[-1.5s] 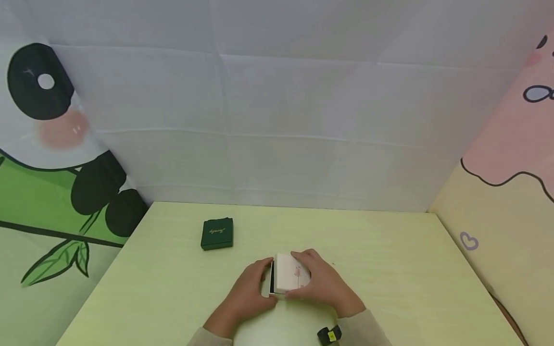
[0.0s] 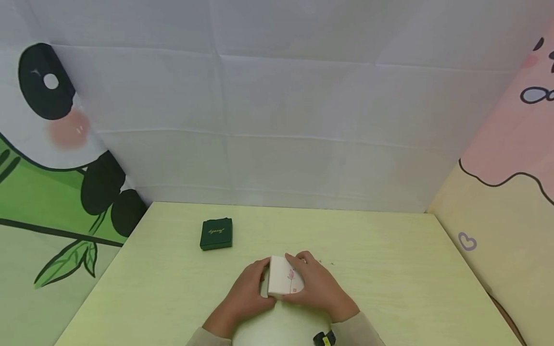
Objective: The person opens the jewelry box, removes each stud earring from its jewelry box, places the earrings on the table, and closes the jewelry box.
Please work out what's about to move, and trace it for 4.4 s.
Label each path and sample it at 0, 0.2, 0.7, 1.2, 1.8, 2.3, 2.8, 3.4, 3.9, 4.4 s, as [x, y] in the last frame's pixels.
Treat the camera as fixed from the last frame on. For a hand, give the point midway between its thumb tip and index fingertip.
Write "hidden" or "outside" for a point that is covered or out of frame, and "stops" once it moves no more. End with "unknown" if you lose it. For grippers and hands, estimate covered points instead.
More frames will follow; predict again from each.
white box lid with pink flower print: [286, 275] [285, 275] [285, 276] [284, 278] [284, 277] [285, 277] [286, 278] [286, 276] [300, 260] [320, 241]
left hand: [266, 275] [265, 275] [265, 275] [265, 275] [265, 275] [266, 276] [266, 276] [267, 275] [279, 260] [298, 242]
right hand: [276, 273] [275, 274] [275, 276] [275, 278] [275, 278] [275, 277] [278, 277] [279, 275] [293, 261] [311, 242]

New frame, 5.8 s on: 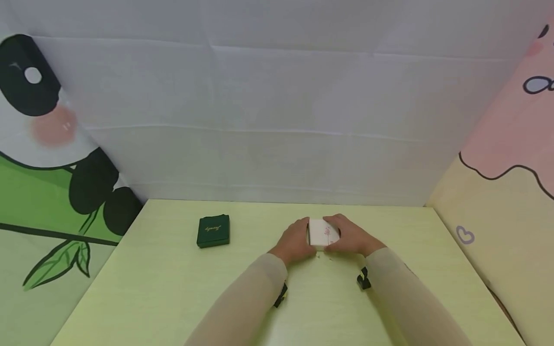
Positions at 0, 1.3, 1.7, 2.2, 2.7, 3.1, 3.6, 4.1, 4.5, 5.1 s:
left hand: [303, 233] [291, 226] [275, 234] [246, 243] [217, 237] [201, 237] [196, 238] [197, 238] [198, 239] [202, 241]
right hand: [317, 233] [309, 225] [293, 231] [269, 233] [244, 237] [235, 238] [220, 239] [213, 240] [210, 241] [207, 241]

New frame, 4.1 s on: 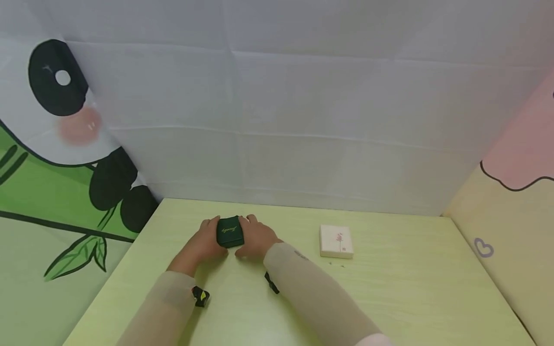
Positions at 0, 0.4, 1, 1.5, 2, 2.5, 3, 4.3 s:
green box lid with gold lettering: [229, 232] [228, 232] [231, 235] [247, 238] [269, 242] [280, 251] [286, 262] [293, 270]
left hand: [215, 233] [216, 233] [220, 235] [236, 234] [256, 240] [264, 251] [270, 261] [275, 268]
right hand: [231, 234] [228, 235] [226, 235] [240, 239] [263, 241] [272, 250] [279, 260] [282, 268]

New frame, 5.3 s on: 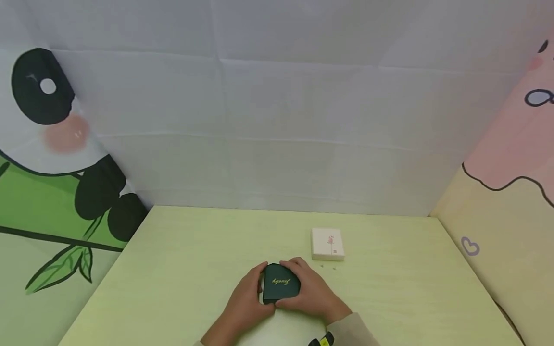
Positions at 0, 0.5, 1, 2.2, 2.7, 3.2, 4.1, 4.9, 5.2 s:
green box lid with gold lettering: [280, 284] [281, 283] [281, 282] [281, 289] [299, 275] [323, 261] [369, 247] [362, 252] [361, 251]
green box base with black insert: hidden hidden hidden [264, 298] [277, 293] stops
right hand: [270, 280] [270, 279] [270, 278] [272, 283] [290, 271] [313, 258] [359, 244] [352, 251] [352, 250]

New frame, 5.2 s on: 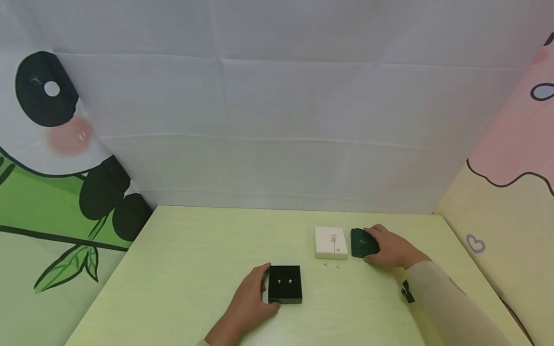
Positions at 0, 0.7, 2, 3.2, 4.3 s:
green box lid with gold lettering: [365, 242] [366, 243] [367, 255] stops
right hand: [356, 243] [351, 241] [287, 273] [281, 282] [276, 286]

